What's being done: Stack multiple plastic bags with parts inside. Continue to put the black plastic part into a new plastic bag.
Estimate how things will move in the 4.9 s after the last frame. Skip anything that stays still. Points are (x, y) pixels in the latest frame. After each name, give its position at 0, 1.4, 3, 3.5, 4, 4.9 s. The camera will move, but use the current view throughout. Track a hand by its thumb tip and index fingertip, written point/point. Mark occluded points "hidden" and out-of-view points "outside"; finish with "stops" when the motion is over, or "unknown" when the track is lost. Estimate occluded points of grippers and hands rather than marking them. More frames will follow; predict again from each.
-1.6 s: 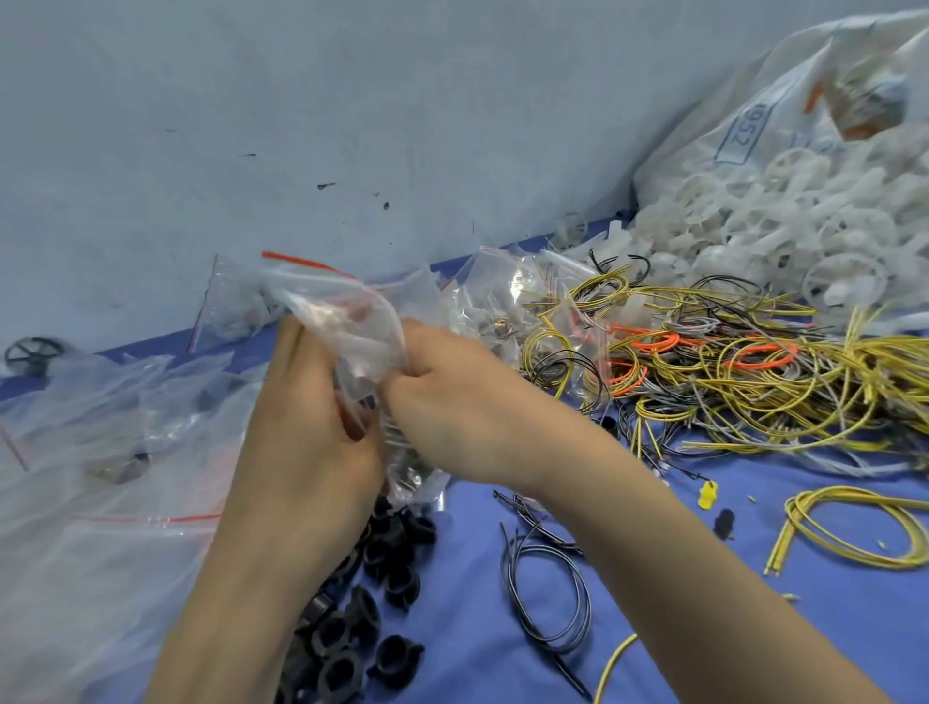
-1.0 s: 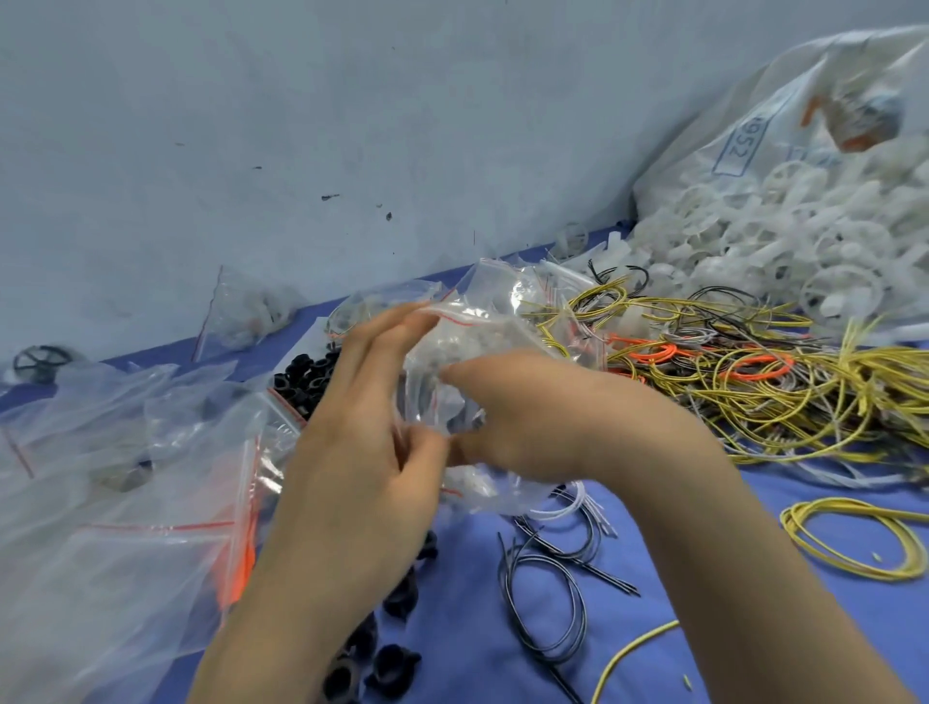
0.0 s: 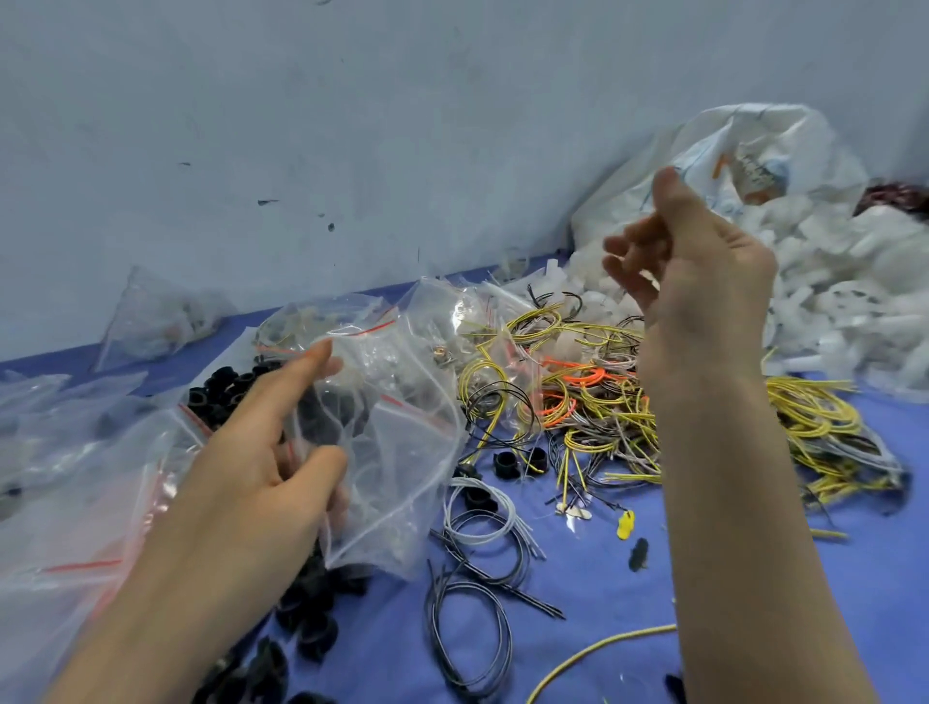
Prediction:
clear zip bag with red strip: (385, 443) (327, 435) (347, 438) (341, 440) (335, 443) (368, 442)
coiled orange cable: (576, 372) (590, 371) (702, 306) (615, 357) (569, 382) (540, 433)
coiled yellow cable: hidden hidden (622, 411) (622, 411) (580, 421) (499, 432)
coiled white cable: (483, 511) (483, 511) (483, 511) (483, 511) (483, 511) (477, 491)
left hand: (332, 460)/(353, 345) (255, 449)/(255, 326) (279, 447)/(274, 344) unknown
right hand: (645, 173)/(627, 226) (598, 387)/(600, 382) (685, 295)/(670, 257) (632, 376)/(613, 379) (591, 409)/(580, 402) (499, 485)/(511, 470)

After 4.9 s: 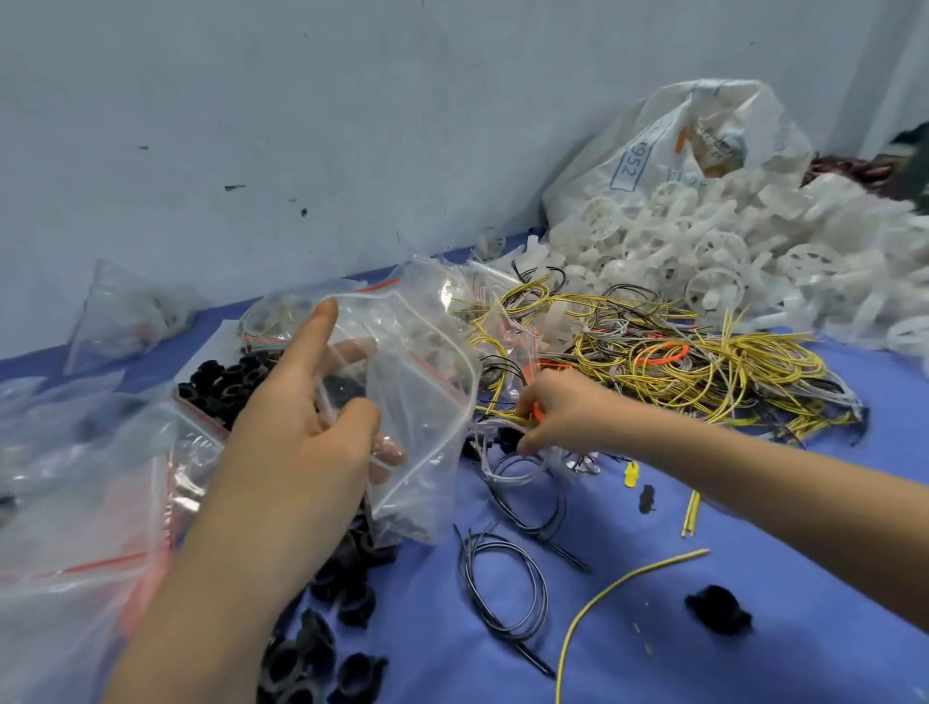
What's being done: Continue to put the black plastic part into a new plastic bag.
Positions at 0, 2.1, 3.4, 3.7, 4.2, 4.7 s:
clear zip bag with red strip: (406, 406) (491, 432) (421, 393) (418, 402) (429, 396) (425, 394)
coiled orange cable: (543, 399) hidden (418, 431) (415, 441) (427, 435) (420, 432)
coiled yellow cable: (508, 399) (477, 474) (414, 423) (411, 432) (421, 424) (416, 424)
coiled white cable: (505, 450) (488, 466) (431, 386) (426, 402) (436, 393) (428, 383)
left hand: (378, 402)/(344, 278) (434, 427)/(489, 303) (372, 430)/(393, 324) (392, 426)/(387, 324) (376, 436)/(409, 316) (368, 428)/(396, 310)
right hand: (513, 448)/(521, 435) (450, 438)/(442, 424) (559, 288)/(561, 294) (554, 293)/(562, 291) (550, 293)/(565, 314) (529, 320)/(559, 320)

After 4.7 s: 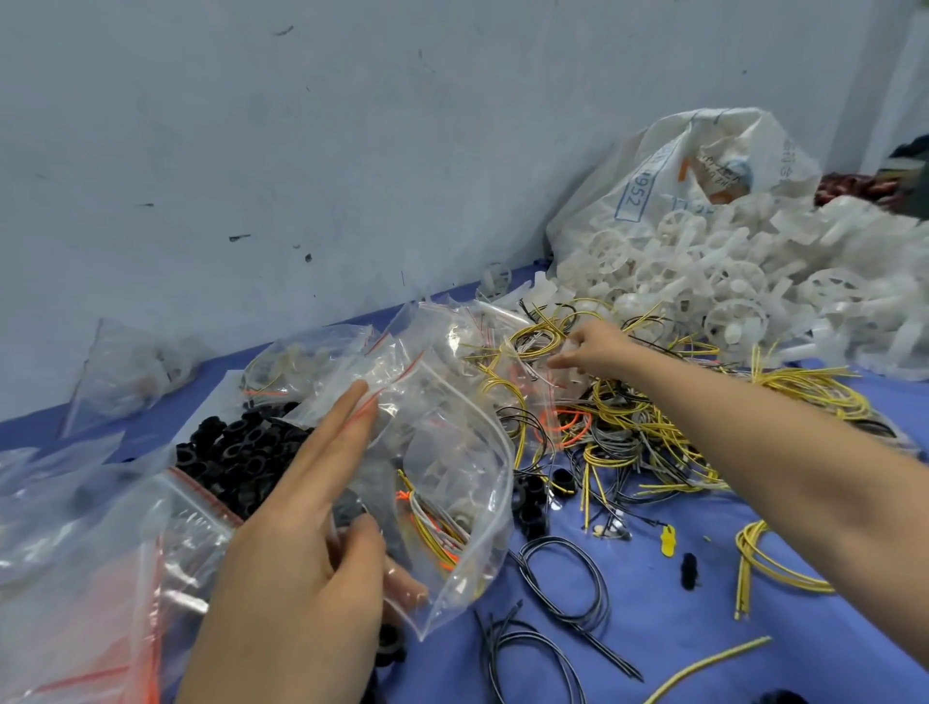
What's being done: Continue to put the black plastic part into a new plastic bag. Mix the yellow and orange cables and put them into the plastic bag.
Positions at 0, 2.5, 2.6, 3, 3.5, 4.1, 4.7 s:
clear zip bag with red strip: (436, 486) (435, 514) (430, 530) (432, 531) (424, 523) (438, 481) (450, 502)
coiled orange cable: (431, 534) (436, 650) (436, 679) (441, 689) (450, 678) (433, 641) (450, 641)
coiled yellow cable: (427, 525) hidden hidden hidden hidden (419, 610) (422, 627)
white spoked plastic wheel: hidden hidden (526, 320) (449, 611) (448, 610) (471, 582) (473, 593)
white plastic flanged shaft: hidden hidden (442, 572) (430, 500) (420, 561) (424, 521) (431, 547)
left hand: (371, 528)/(400, 391) (373, 481)/(369, 350) (360, 491)/(374, 351) (371, 499)/(391, 357) (300, 496)/(366, 484) (342, 490)/(334, 482) (302, 506)/(304, 377)

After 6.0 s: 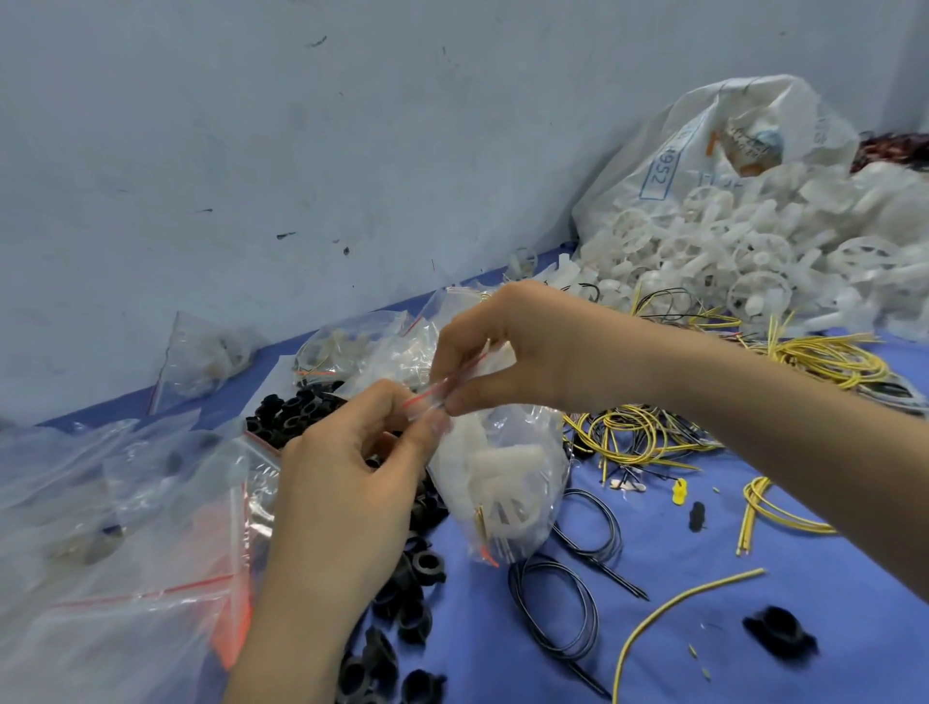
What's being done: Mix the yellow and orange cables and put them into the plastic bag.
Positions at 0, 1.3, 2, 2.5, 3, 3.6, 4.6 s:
clear zip bag with red strip: (493, 457) (485, 459) (486, 461) (471, 472) (457, 491) (473, 483) (485, 479)
coiled orange cable: (486, 550) (472, 557) (468, 561) hidden hidden hidden hidden
coiled yellow cable: (480, 528) (471, 542) (466, 549) (463, 554) (446, 571) (452, 576) (454, 578)
white spoked plastic wheel: (512, 508) (498, 522) (491, 517) (478, 529) (468, 537) (475, 544) (480, 534)
white plastic flanged shaft: (491, 464) (493, 481) (492, 489) (483, 509) (469, 528) (478, 535) (483, 542)
left hand: (451, 411)/(440, 423) (453, 408)/(449, 427) (457, 414)/(445, 440) (464, 410)/(438, 440) (457, 435)/(441, 446) (472, 429)/(465, 445) (477, 434)/(458, 455)
right hand: (438, 405)/(428, 394) (457, 398)/(455, 395) (474, 386)/(486, 381) (475, 385)/(483, 383) (447, 429)/(444, 425) (482, 421)/(502, 405) (537, 381)/(554, 392)

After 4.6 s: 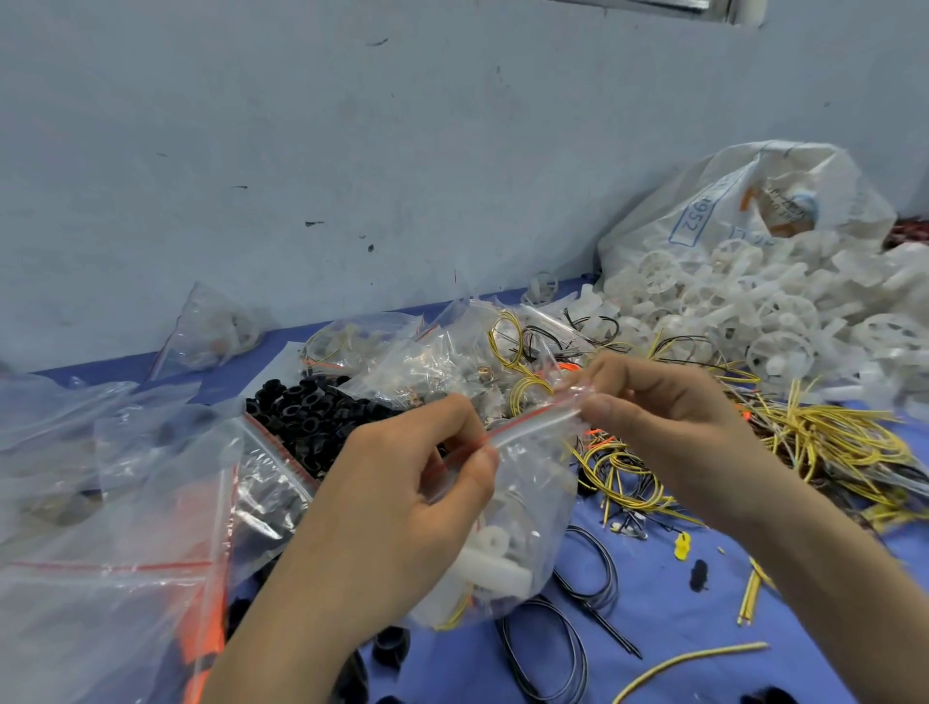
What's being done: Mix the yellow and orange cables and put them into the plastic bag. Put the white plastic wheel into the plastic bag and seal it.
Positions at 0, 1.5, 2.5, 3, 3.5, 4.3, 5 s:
clear zip bag with red strip: (508, 505) (483, 241) (445, 316) stops
clear zip bag with red strip: (87, 624) (63, 664) (326, 559) (349, 409) (478, 442) (499, 419) (506, 423)
coiled yellow cable: (457, 607) (391, 286) hidden hidden hidden hidden hidden
white spoked plastic wheel: (491, 563) (461, 323) hidden hidden hidden hidden hidden
left hand: (500, 455)/(477, 474) (203, 517)/(143, 490) (318, 402)/(311, 417) (186, 383)/(133, 358) (498, 470)/(497, 447) (552, 488)/(536, 499) (548, 492)/(571, 461)
right hand: (572, 410)/(586, 423) (482, 94)/(488, 90) (464, 550)/(440, 527) (562, 447)/(554, 490) (510, 500)/(499, 493) (533, 468)/(493, 432) (550, 478)/(566, 431)

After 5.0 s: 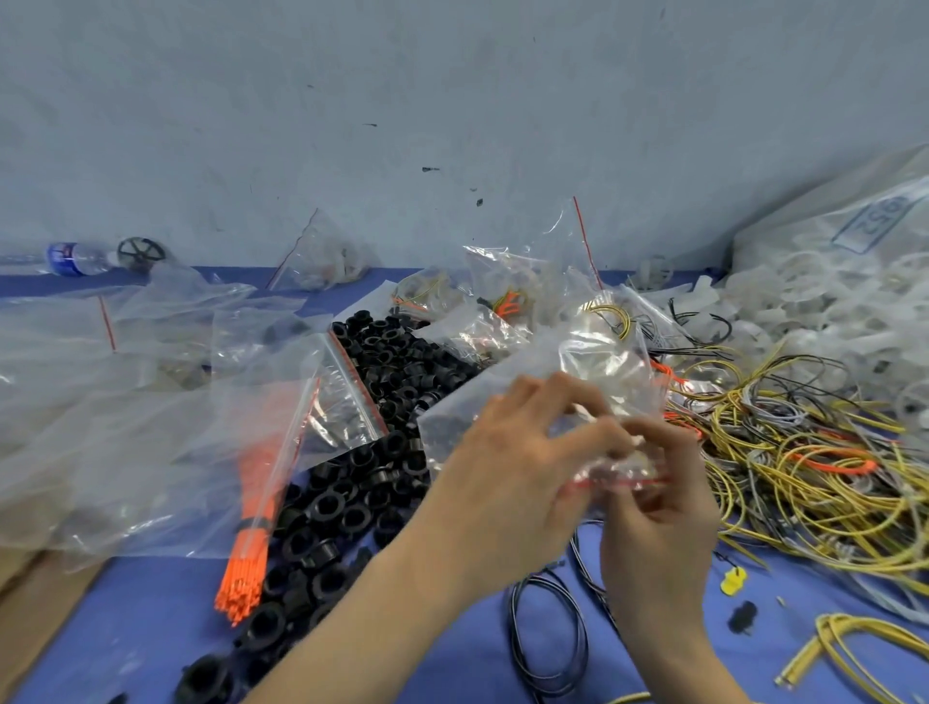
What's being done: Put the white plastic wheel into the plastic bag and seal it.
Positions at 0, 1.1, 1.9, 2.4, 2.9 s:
clear zip bag with red strip: (559, 392) (425, 372) (431, 411) (470, 404) (440, 341)
black plastic ring part: hidden (475, 517) (506, 474) (479, 426) (452, 375)
left hand: (582, 470)/(618, 447) (411, 382)/(446, 365) (464, 444)/(552, 405) (410, 360)/(448, 332) (360, 314)/(393, 275)
right hand: (592, 460)/(619, 413) (468, 520)/(451, 517) (520, 476)/(485, 451) (686, 392)/(659, 387) (630, 368)/(632, 369)

